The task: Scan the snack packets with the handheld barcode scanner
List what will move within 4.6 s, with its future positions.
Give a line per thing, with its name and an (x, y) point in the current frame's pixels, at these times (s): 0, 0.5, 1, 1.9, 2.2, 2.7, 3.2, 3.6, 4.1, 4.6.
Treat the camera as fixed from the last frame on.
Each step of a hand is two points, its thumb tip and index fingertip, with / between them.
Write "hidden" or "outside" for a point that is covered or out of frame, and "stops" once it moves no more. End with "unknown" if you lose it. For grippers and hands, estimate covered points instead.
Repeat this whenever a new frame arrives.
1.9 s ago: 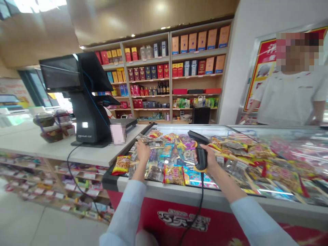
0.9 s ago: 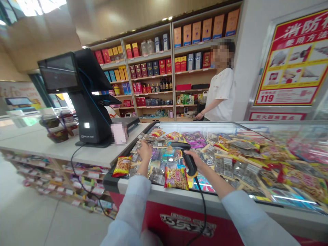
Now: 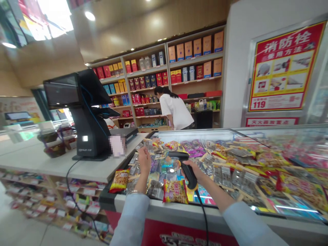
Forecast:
black and yellow barcode scanner: (186, 167) (185, 166) (186, 166) (248, 157) (289, 178) (287, 183) (297, 183) (271, 175) (193, 164) (188, 169)
clear packet of brown snacks: hidden hidden hidden hidden (212, 163) (209, 162) (208, 159) (163, 156) (133, 162) (140, 159)
left hand: (146, 150)/(147, 149) (146, 149)/(146, 148) (145, 149)/(145, 148) (197, 154)/(201, 150) (223, 166)/(221, 160) (225, 168)/(224, 161) (214, 161)/(207, 152) (169, 158)/(163, 149) (140, 167)/(134, 162) (148, 165)/(144, 160)
right hand: (183, 161)/(182, 169) (183, 161)/(182, 170) (184, 161)/(182, 169) (246, 151)/(235, 153) (287, 170)/(269, 168) (284, 175)/(273, 176) (298, 176)/(277, 173) (270, 170)/(256, 168) (191, 158)/(188, 165) (184, 162)/(182, 170)

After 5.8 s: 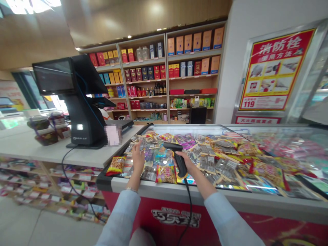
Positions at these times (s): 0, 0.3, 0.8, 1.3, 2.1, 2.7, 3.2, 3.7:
black and yellow barcode scanner: (178, 157) (179, 157) (180, 156) (182, 155) (265, 167) (260, 170) stops
left hand: (143, 151)/(142, 140) (142, 152)/(144, 142) (142, 152)/(145, 143) (145, 148)/(147, 141) (215, 163)/(209, 151) (210, 162)/(207, 152) (204, 164)/(209, 151) (203, 166)/(211, 156)
right hand: (176, 152)/(173, 158) (177, 151)/(174, 158) (178, 151)/(175, 156) (183, 149)/(178, 155) (267, 161)/(255, 162) (259, 163)/(247, 164) (260, 163)/(249, 164) (261, 163)/(252, 166)

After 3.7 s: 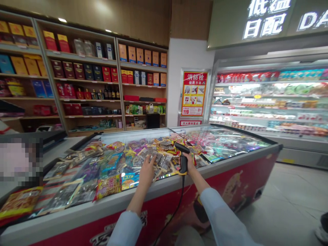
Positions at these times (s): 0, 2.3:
black and yellow barcode scanner: (183, 156) (123, 177)
clear packet of brown snacks: (147, 154) (74, 166)
left hand: (149, 167)/(155, 156) (77, 167)/(78, 160)
right hand: (182, 153)/(179, 156) (120, 170)/(117, 177)

